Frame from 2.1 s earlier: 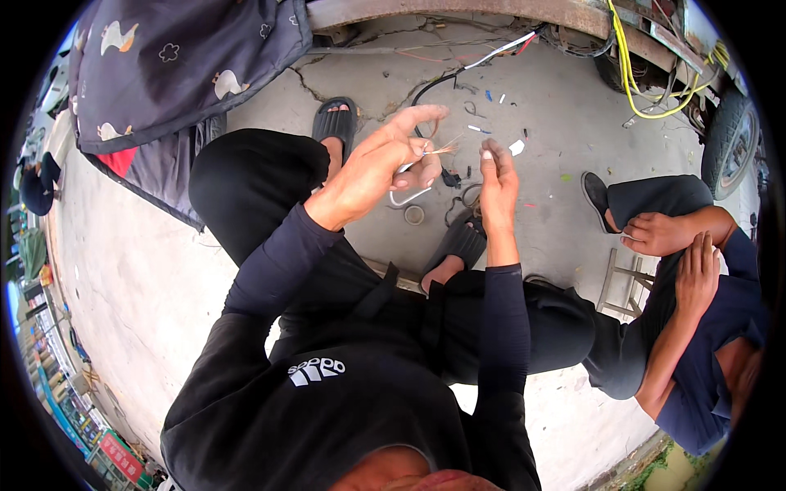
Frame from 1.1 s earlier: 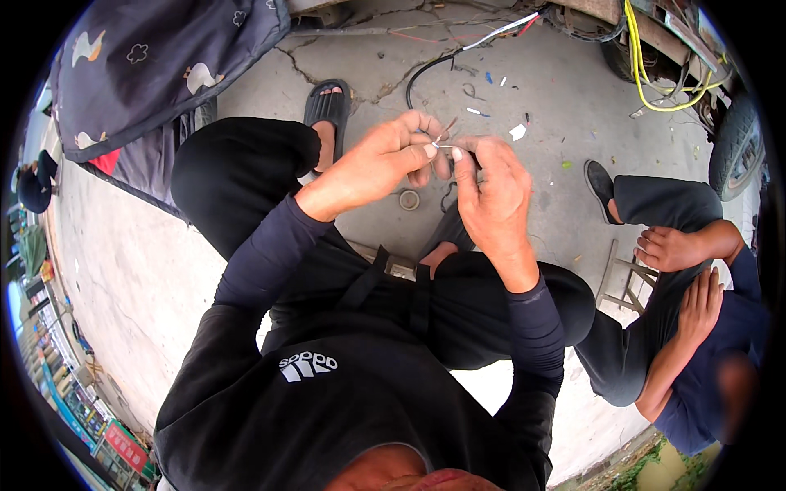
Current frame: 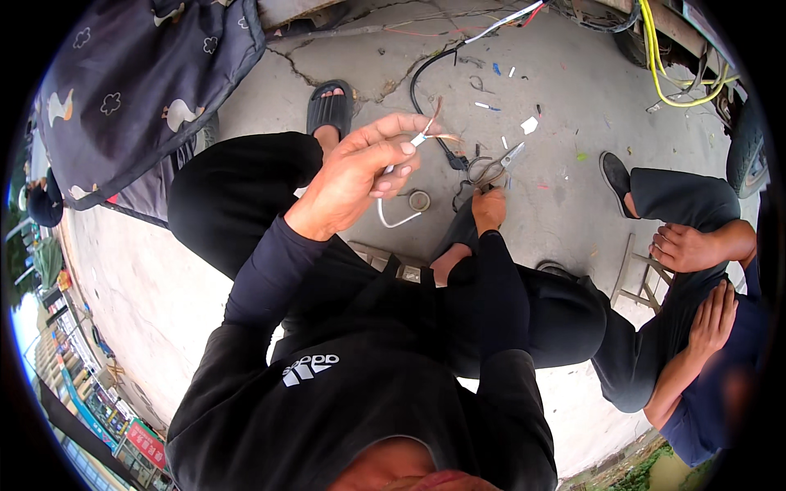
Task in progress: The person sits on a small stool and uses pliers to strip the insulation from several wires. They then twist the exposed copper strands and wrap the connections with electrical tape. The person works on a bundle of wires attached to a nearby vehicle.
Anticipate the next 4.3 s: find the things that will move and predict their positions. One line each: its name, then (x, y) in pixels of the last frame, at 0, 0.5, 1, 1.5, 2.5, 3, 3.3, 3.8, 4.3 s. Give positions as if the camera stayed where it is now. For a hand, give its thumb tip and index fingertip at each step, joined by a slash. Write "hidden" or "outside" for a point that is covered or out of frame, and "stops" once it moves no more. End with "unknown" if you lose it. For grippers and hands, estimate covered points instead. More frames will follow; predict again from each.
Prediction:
white cable with stripped copper ends: (393, 166) (389, 159) (369, 180) (356, 195) (398, 160) (382, 123) (352, 156) (167, 412) (132, 319)
metal scissors: (494, 168) (494, 168) (494, 168) (494, 168) (494, 168) (482, 131) (479, 166) outside hidden
left hand: (411, 146)/(436, 133) (405, 129)/(432, 124) (386, 150)/(404, 148) (366, 162)/(392, 160) (411, 134)/(426, 141) (389, 103)/(410, 96) (365, 120)/(389, 105) (148, 416)/(160, 403) (121, 339)/(130, 285)
right hand: (476, 185)/(494, 191) (485, 182)/(499, 191) (488, 127)/(466, 128) (393, 153)/(388, 147) (514, 169)/(514, 176) (479, 159)/(504, 162) (477, 169)/(492, 172) (483, 229)/(476, 211) (320, 399)/(321, 374)

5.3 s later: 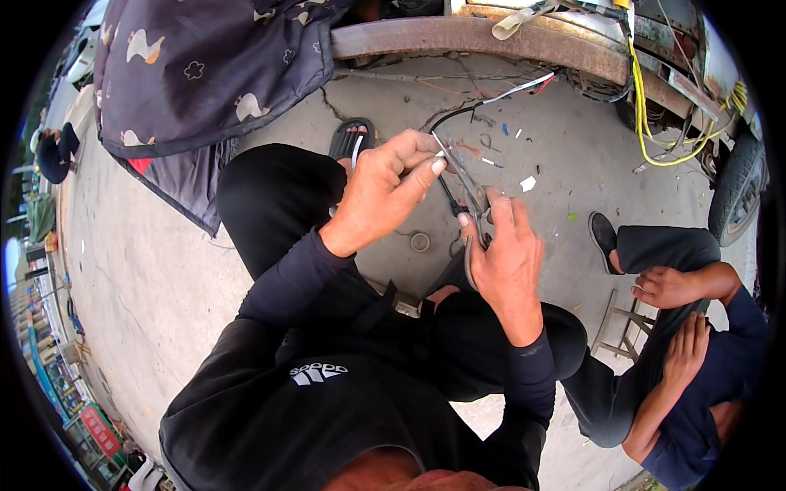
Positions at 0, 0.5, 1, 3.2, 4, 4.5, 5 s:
white cable with stripped copper ends: (411, 166) (352, 167) (407, 181) (418, 230) (445, 225) (446, 225) (418, 221)
metal scissors: (468, 203) (462, 202) (471, 207) (475, 208) (470, 219) (492, 220) (463, 221)
left hand: (440, 165)/(440, 156) (428, 161)/(433, 146) (438, 176)/(438, 174) (469, 148)/(477, 157) (488, 159)/(482, 160) (497, 162)/(496, 169) (449, 149)/(468, 163)
right hand: (467, 224)/(487, 193) (455, 218)/(475, 193) (469, 223)/(483, 197) (481, 227)/(500, 208) (491, 218)/(508, 198) (496, 218)/(507, 198) (459, 227)/(471, 230)

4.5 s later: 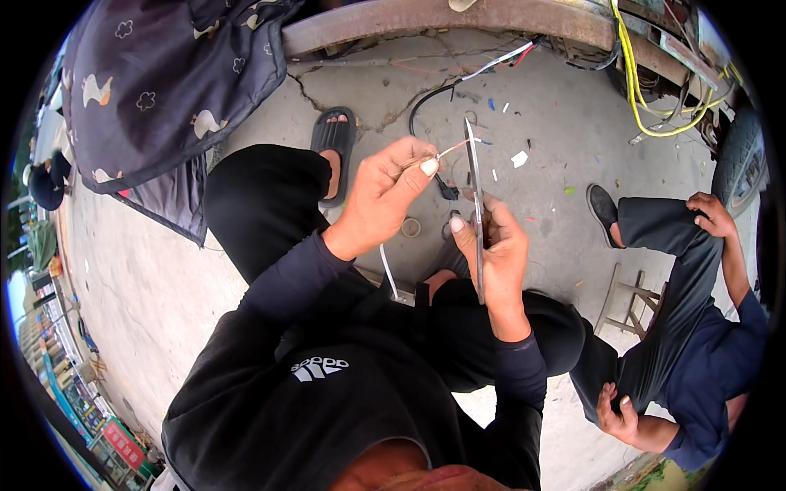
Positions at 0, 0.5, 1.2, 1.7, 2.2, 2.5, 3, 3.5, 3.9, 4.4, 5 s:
white cable with stripped copper ends: (383, 239) (345, 242) (237, 463) outside (218, 482) (262, 387) (276, 296) (407, 216) (491, 250) (529, 265) (357, 224)
metal scissors: (476, 203) (451, 202) (421, 218) stops
left hand: (437, 161)/(441, 167) (366, 160)/(396, 169) (257, 470)/(286, 459) outside outside (260, 390)/(260, 374) (300, 299)/(290, 281) (432, 187)/(435, 182) (506, 249)/(491, 235) (536, 273)/(530, 255) (442, 237)/(435, 229)
right hand: (451, 220)/(466, 194) (432, 219)/(446, 220) outside outside outside (285, 415)/(285, 408) (313, 316)/(324, 322) (470, 209)/(479, 195) (532, 275)/(548, 273) (558, 292)/(563, 286) (478, 248)/(485, 244)

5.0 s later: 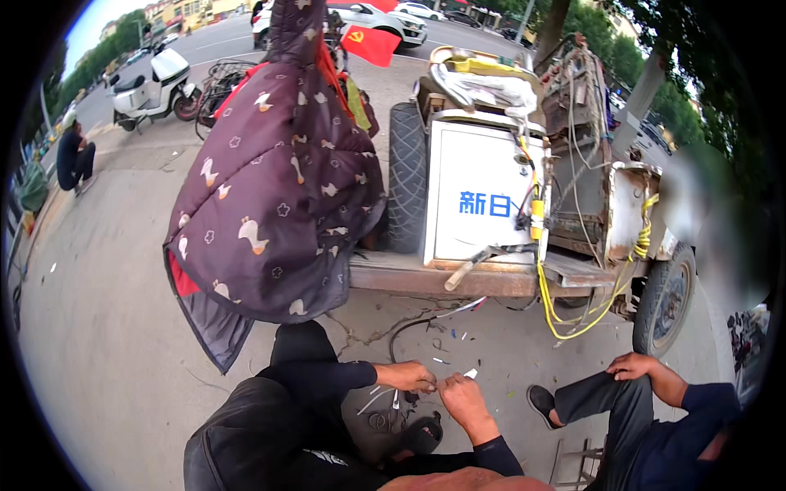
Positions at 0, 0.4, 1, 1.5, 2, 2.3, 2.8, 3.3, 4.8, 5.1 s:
white cable with stripped copper ends: (399, 385) (342, 377) (308, 420) (456, 441) (447, 452) (418, 423) (446, 375) (439, 373) (451, 435) (426, 388)
left hand: (430, 390)/(426, 390) (363, 394)/(362, 386) (334, 428)/(334, 425) (464, 455)/(464, 450) (471, 452)/(467, 449) (459, 425)/(452, 424) (474, 394)/(470, 387) (441, 374)/(437, 371) (472, 438)/(473, 438) (461, 377)/(455, 384)
right hand: (443, 391)/(445, 391) (380, 395)/(382, 395) (341, 433)/(344, 434) (472, 463)/(479, 461) (474, 458)/(482, 455) (463, 433)/(471, 430) (483, 398)/(488, 396) (455, 378)/(457, 376) (482, 447)/(488, 445) (488, 415)/(489, 412)

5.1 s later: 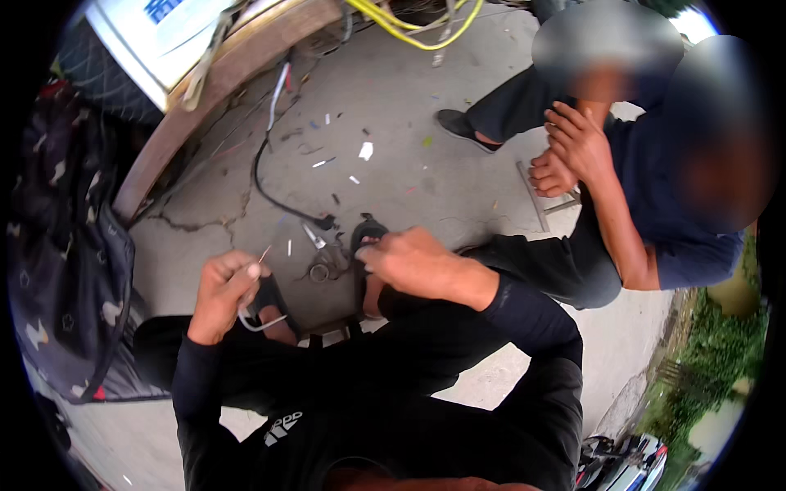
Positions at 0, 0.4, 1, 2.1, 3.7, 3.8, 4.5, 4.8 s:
white cable with stripped copper ends: (243, 307) (262, 317) (197, 255) (249, 261) stops
black plug cord with white and red wires: (267, 136) (267, 136) (267, 136) (258, 152) (275, 134) (274, 133) (270, 142) (270, 142)
left hand: (258, 263)/(265, 275) (253, 375)/(266, 375) (261, 373)/(257, 367) (252, 109)/(250, 99) (253, 76)/(249, 70) (254, 76)/(249, 70) (257, 97)/(246, 87) (250, 91)/(236, 83)
right hand: (378, 268)/(376, 259) (291, 361)/(241, 362) (297, 371)/(313, 358) (250, 88)/(253, 89) (274, 74)/(279, 74) (274, 75)/(279, 75) (286, 183)/(287, 187) (291, 233)/(300, 229)

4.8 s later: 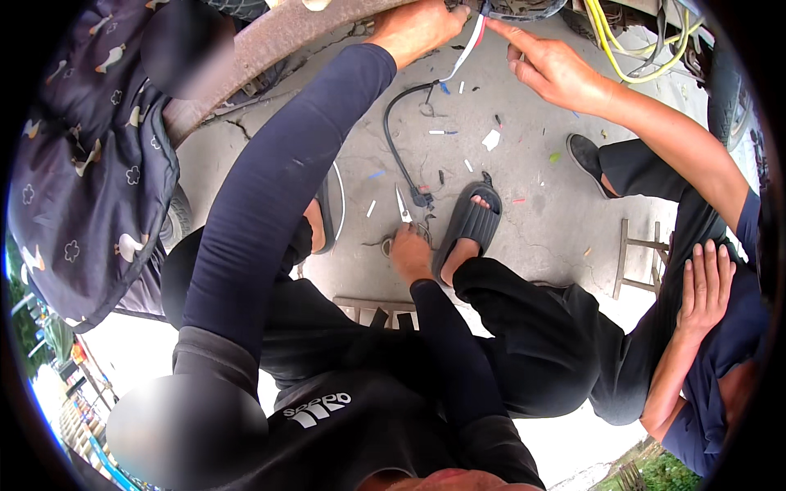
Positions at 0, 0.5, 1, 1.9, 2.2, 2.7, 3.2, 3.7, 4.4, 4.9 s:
metal scissors: (405, 221) (406, 213) (455, 165) (488, 85) (485, 79) (482, 61) (486, 74) (438, 186) stops
black plug cord with white and red wires: (434, 82) (434, 82) (434, 82) (434, 82) (434, 82) (434, 82) (434, 82) (434, 82) (442, 70) (447, 71)
left hand: (460, 10)/outside (475, 7)/outside (471, 18)/outside (450, 12)/(447, 3) (453, 12)/outside (456, 17)/(454, 4) (455, 18)/(455, 3) (453, 13)/(455, 1) (455, 0)/outside outside
right hand: (411, 200)/(422, 199) (396, 227)/(413, 218) (423, 197)/(443, 179) (466, 88)/(462, 107) (461, 79)/(460, 101) (461, 38)/(462, 58) (469, 56)/(470, 75) (432, 176)/(442, 177) (470, 7)/(486, 8) (502, 9)/(506, 8)

